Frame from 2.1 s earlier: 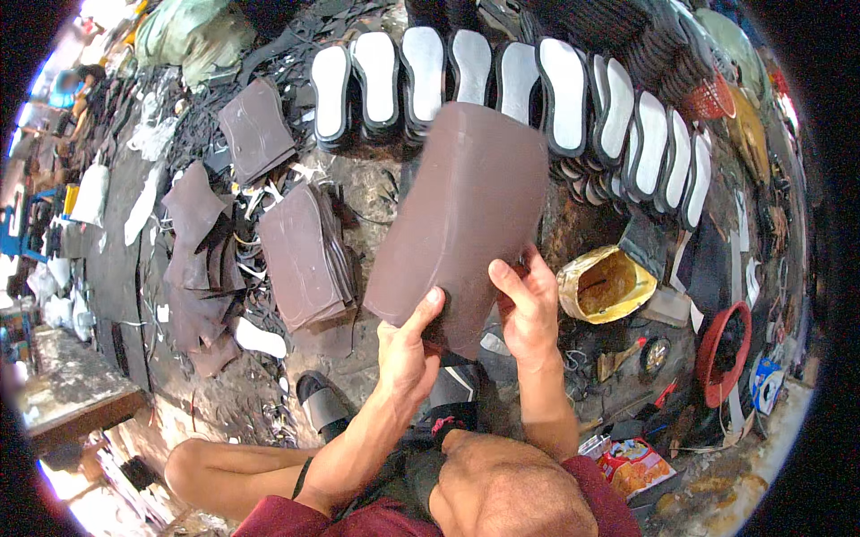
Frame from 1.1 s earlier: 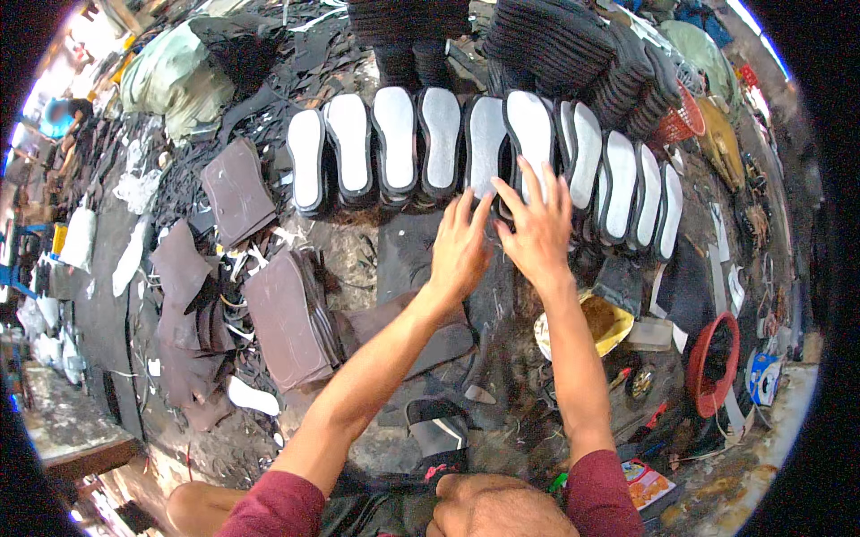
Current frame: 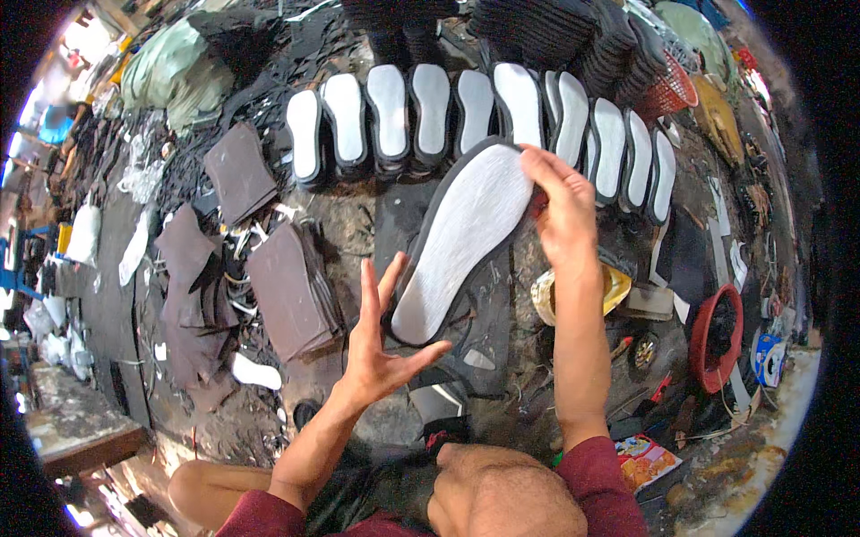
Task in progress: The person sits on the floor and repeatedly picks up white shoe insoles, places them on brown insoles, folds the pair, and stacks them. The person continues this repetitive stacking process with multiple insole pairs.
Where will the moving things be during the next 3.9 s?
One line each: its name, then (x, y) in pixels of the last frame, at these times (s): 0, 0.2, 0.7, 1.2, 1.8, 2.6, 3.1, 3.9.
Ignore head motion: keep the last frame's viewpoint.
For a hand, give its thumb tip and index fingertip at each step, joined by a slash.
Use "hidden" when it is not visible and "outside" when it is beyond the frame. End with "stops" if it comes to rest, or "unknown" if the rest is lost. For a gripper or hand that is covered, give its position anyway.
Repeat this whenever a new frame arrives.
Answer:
brown leather sheet: (390, 283) (390, 283) (390, 283) (390, 283) (390, 283) (390, 283) (390, 283) (368, 359)
black sole with white insole: (460, 239) (458, 239) (478, 271) (492, 287) (505, 285) (423, 291) (423, 291) hidden
left hand: (445, 349)/(356, 257) (433, 374)/(370, 277) (396, 314)/(402, 284) (414, 293)/(425, 283) (436, 327)/(406, 283) (377, 298)/(366, 286) (377, 296)/(367, 285) (314, 261)/(341, 275)
right hand: (525, 157)/(517, 145) (537, 154)/(532, 146) (589, 272)/(570, 216) (585, 301)/(583, 261) (578, 268)/(583, 247) (485, 293)/(494, 278) (481, 297)/(491, 284) (430, 407)/(426, 375)

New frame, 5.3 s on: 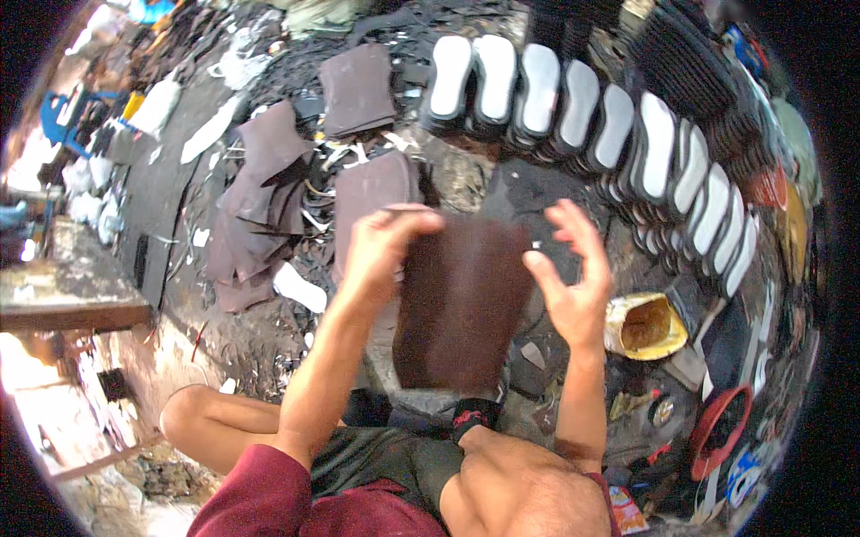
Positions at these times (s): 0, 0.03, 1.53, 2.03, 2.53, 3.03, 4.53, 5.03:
brown leather sheet: (460, 302) (440, 272) (264, 144) stops
brown leather sheet: (370, 195) (370, 195) (370, 195) (370, 195) (370, 195) (370, 195) (523, 256) (528, 254)
black sole with white insole: (656, 145) (656, 145) (656, 145) (672, 120) (579, 206) (562, 270) (644, 278) (589, 245)
left hand: (429, 218)/(431, 217) (381, 206)/(386, 204) (512, 299)/(513, 283) (587, 223)/(575, 198) (511, 185)/(487, 145) (455, 246)/(467, 244) (480, 254)/(464, 231) (499, 255)/(474, 231)
right hand: (531, 254)/(549, 212) (543, 248)/(564, 208) (616, 236)/(645, 224) (649, 160)/(694, 143) (633, 267)/(662, 240) (664, 292)/(651, 261) (686, 323)/(709, 310) (636, 283)/(658, 269)

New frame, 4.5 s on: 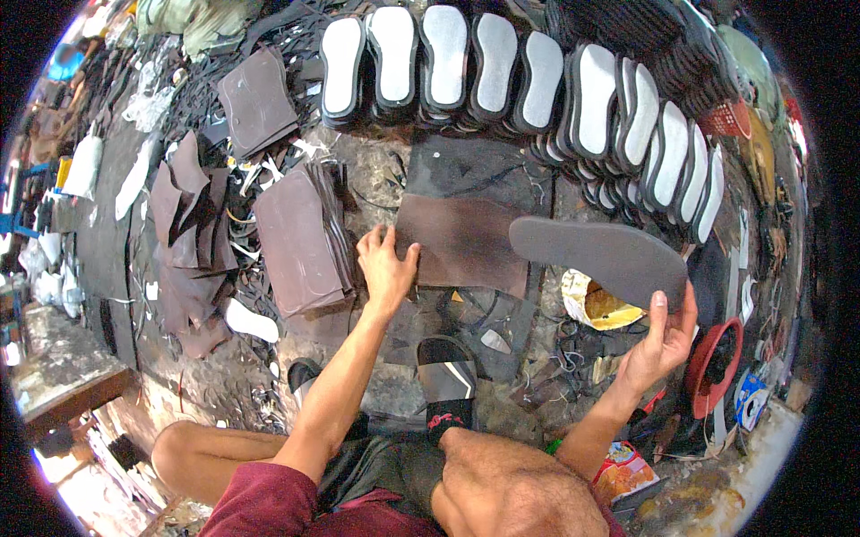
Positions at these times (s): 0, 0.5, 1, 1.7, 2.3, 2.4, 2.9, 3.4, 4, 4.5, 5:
brown leather sheet: (462, 244) (464, 246) (464, 246) (476, 250) (508, 244) (508, 235) (486, 226) (455, 244) (479, 249) stops
black sole with white insole: (601, 255) (534, 224) (477, 235) (486, 236) hidden hidden hidden hidden (464, 281) stops
black sole with white insole: (595, 101) (595, 101) (595, 101) (595, 101) (595, 101) (595, 101) (595, 101) (595, 101) (595, 101) (606, 82) (510, 75)
left hand: (417, 251)/(394, 230) (433, 253)/(402, 231) (414, 229)/(405, 221) (426, 243)/(441, 213) (469, 304)/(479, 284) (462, 319)/(453, 284) (440, 299)/(424, 273) (464, 324)/(427, 281) (505, 230)/(498, 206) (558, 135)/(542, 127) (479, 92)/(472, 64)
right hand: (657, 297)/(682, 278) (593, 254)/(617, 234) (530, 251)/(548, 233) (529, 246)/(548, 236) (490, 262)/(499, 258) (500, 261)/(517, 243) (574, 234)/(565, 208) (513, 280)/(506, 235) (562, 136)/(598, 94) (586, 112)/(625, 92) (588, 113)/(620, 106)

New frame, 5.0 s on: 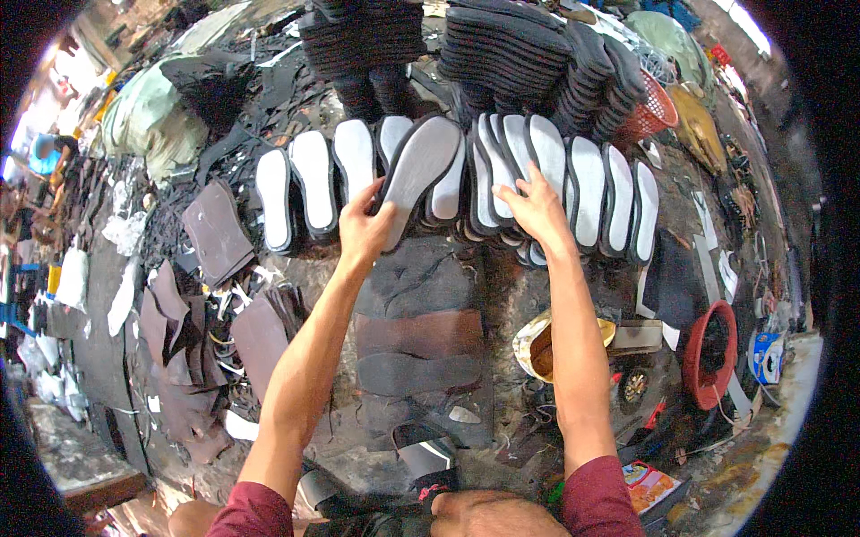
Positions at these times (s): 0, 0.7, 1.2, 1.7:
black sole with white insole: (417, 177) (454, 308) (423, 333) (423, 337)
left hand: (393, 202)/(384, 175) (323, 329)/(361, 290) (371, 335)/(364, 325) (372, 335)/(364, 328)
right hand: (498, 187)/(534, 163) (534, 273)/(521, 246) (479, 332)/(490, 315) (478, 337)/(489, 323)

